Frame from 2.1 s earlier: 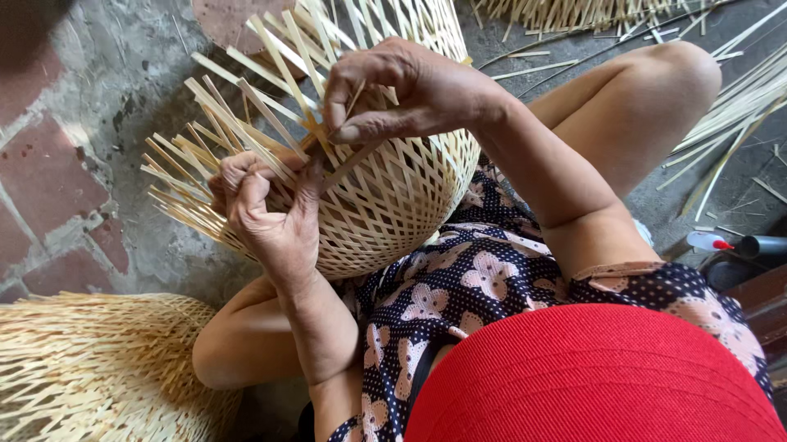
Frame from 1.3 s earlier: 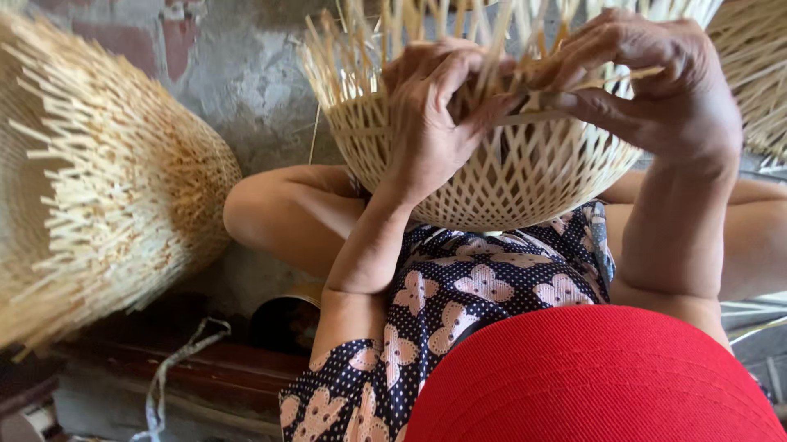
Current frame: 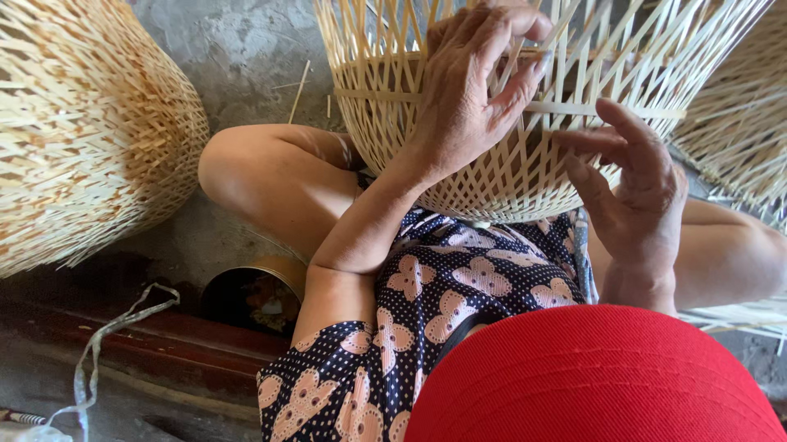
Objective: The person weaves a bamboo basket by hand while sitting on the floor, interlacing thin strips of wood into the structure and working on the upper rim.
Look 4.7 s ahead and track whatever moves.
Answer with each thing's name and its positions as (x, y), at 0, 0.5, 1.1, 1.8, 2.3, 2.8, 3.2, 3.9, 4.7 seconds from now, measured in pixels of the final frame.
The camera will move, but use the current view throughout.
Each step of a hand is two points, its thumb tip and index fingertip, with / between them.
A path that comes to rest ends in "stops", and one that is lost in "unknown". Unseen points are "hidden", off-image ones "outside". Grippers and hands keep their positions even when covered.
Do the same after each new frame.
partly woven bamboo basket: (516, 104) (559, 79) (531, 83) (506, 98) (511, 91) (504, 95) (504, 92) (496, 93) (504, 90)
left hand: (537, 63)/(535, 30) (520, 39)/(510, 26) (472, 25)/outside (517, 54)/(502, 19) (538, 69)/(525, 29) (535, 92)/(523, 45) (525, 79)/(506, 40) (505, 60)/(493, 47) (527, 46)/(510, 21)
right hand: (568, 163)/(603, 111) (546, 177)/(595, 87) (584, 75)/(589, 63) (560, 45)/(567, 23) (582, 36)/(609, 29) (521, 60)/(535, 6) (525, 70)/(540, 29) (498, 55)/(515, 27) (545, 35)/(554, 3)

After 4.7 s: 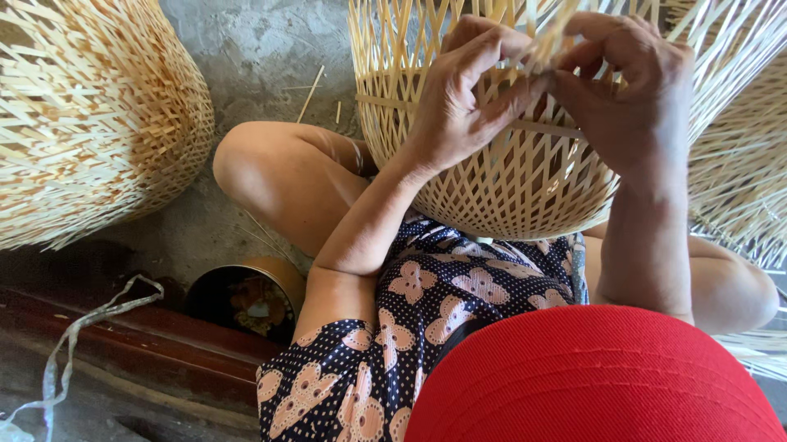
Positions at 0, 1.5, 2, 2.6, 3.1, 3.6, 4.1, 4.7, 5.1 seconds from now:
left hand: (546, 82)/(537, 58) (323, 31)/(331, 32) (567, 78)/(565, 35) (593, 116)/(584, 82) (557, 111)/(546, 92) (550, 70)/(550, 36) (547, 88)/(549, 64) (548, 99)/(540, 84) (553, 96)/(549, 80)
right hand: (563, 75)/(575, 49) (711, 130)/(694, 132) (689, 97)/(681, 103) (582, 93)/(596, 71) (583, 112)/(597, 103) (576, 79)/(599, 63) (568, 95)/(564, 75) (565, 92)/(570, 82) (591, 98)/(600, 83)

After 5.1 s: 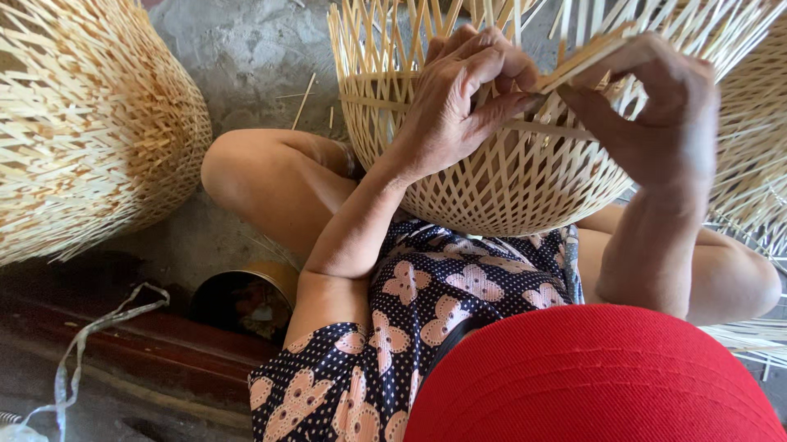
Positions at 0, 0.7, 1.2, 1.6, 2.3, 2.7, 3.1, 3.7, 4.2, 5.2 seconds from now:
left hand: (532, 97)/(526, 82) (557, 106)/(551, 42) (550, 96)/(541, 33) (548, 100)/(539, 87) (533, 86)/(529, 57) (554, 91)/(556, 40) (493, 49)/(490, 16) (524, 79)/(513, 56) (528, 101)/(524, 79) (525, 106)/(513, 91)
right hand: (572, 97)/(579, 82) (604, 127)/(626, 111) (585, 126)/(618, 111) (557, 99)/(567, 67) (561, 83)/(579, 64) (566, 81)/(596, 53) (597, 102)/(605, 98) (571, 94)/(577, 77) (581, 95)/(586, 83) (500, 85)/(521, 59)

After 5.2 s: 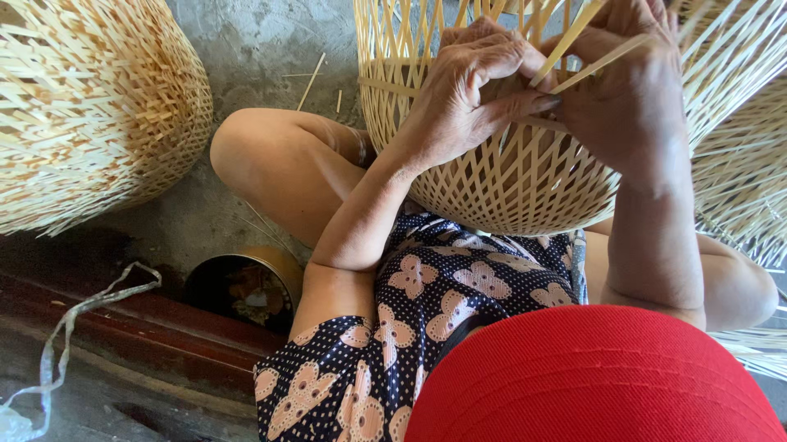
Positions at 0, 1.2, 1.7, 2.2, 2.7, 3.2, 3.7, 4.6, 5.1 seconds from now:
partly woven bamboo basket: (529, 113) (532, 118) (523, 117) (539, 112) (544, 111) (546, 111) (549, 111) (536, 114) (528, 117)
left hand: (549, 104)/(539, 87) (353, 29)/(385, 38) (343, 3)/outside (594, 93)/(581, 63) (590, 103)/(586, 84) (587, 103)/(588, 80) (592, 114)/(591, 95) (554, 65)/(543, 26) (546, 104)/(536, 79)
right hand: (523, 81)/(548, 55) (712, 123)/(686, 96) (704, 99)/(703, 87) (621, 102)/(635, 80) (610, 112)/(624, 92) (637, 101)/(660, 92) (591, 111)/(607, 76) (583, 118)/(590, 75) (599, 105)/(618, 97)

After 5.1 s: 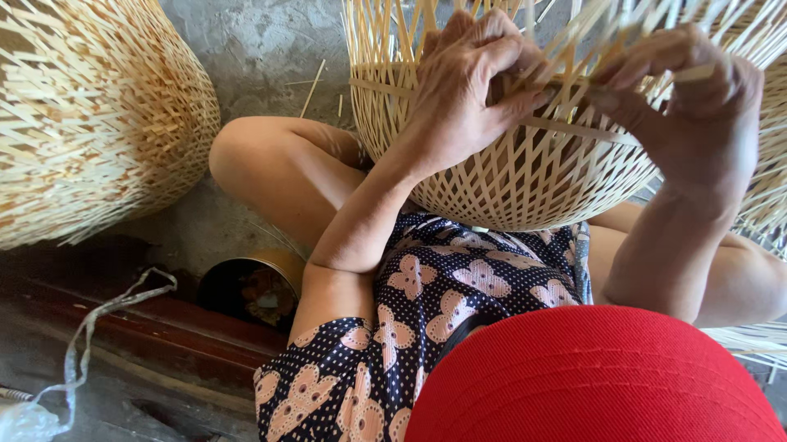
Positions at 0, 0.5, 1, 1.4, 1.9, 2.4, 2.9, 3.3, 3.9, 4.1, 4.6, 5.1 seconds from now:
left hand: (542, 98)/(530, 73) (543, 101)/(535, 79) (543, 88)/(528, 73) (530, 97)/(517, 86) (531, 84)/(521, 64) (525, 98)/(510, 79) (530, 101)/(514, 80) (535, 103)/(528, 91) (549, 97)/(535, 95) (389, 48)/(360, 12) (328, 11)/(349, 17) (344, 17)/outside
right hand: (594, 99)/(613, 90) (560, 69)/(543, 58) (587, 87)/(611, 71) (541, 101)/(541, 56) (544, 89)/(565, 80) (551, 63)/(565, 60) (545, 80)/(559, 56) (675, 105)/(682, 111) (557, 171)/(588, 149) (714, 141)/(735, 115) (707, 98)/(690, 72) (675, 93)/(689, 80)

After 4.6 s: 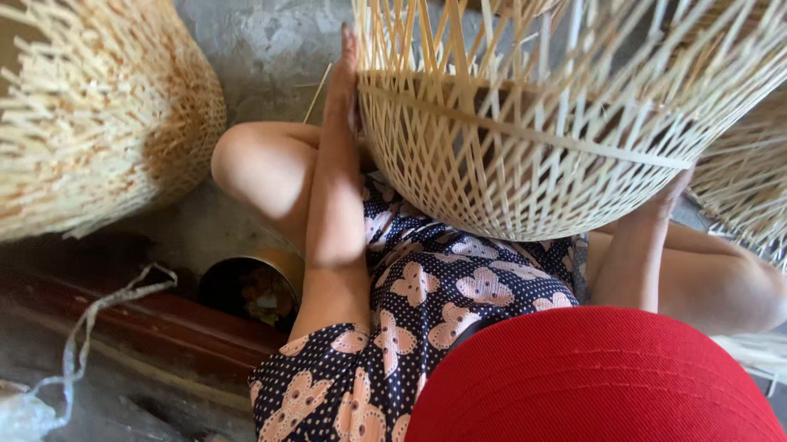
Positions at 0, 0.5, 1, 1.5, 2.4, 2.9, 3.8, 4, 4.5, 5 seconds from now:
partly woven bamboo basket: (529, 117) (527, 129) (533, 135) (532, 128) (539, 114) (533, 113) stops
left hand: (331, 28)/(352, 32) (347, 36)/(333, 17) (508, 235)/(510, 172) (512, 240)/(513, 168) (562, 102)/(554, 54) (569, 111)/(555, 85) (578, 112)/(557, 94) (583, 104)/(563, 87) (579, 95)/(572, 80) (524, 65)/(525, 46)
right hand: (703, 116)/(686, 90) (672, 110)/(686, 98) (530, 216)/(541, 221) (536, 203)/(542, 209) (610, 96)/(632, 79) (596, 109)/(595, 81) (627, 135)/(647, 138) (605, 88)/(613, 68) (594, 108)/(613, 97) (573, 110)/(574, 83)

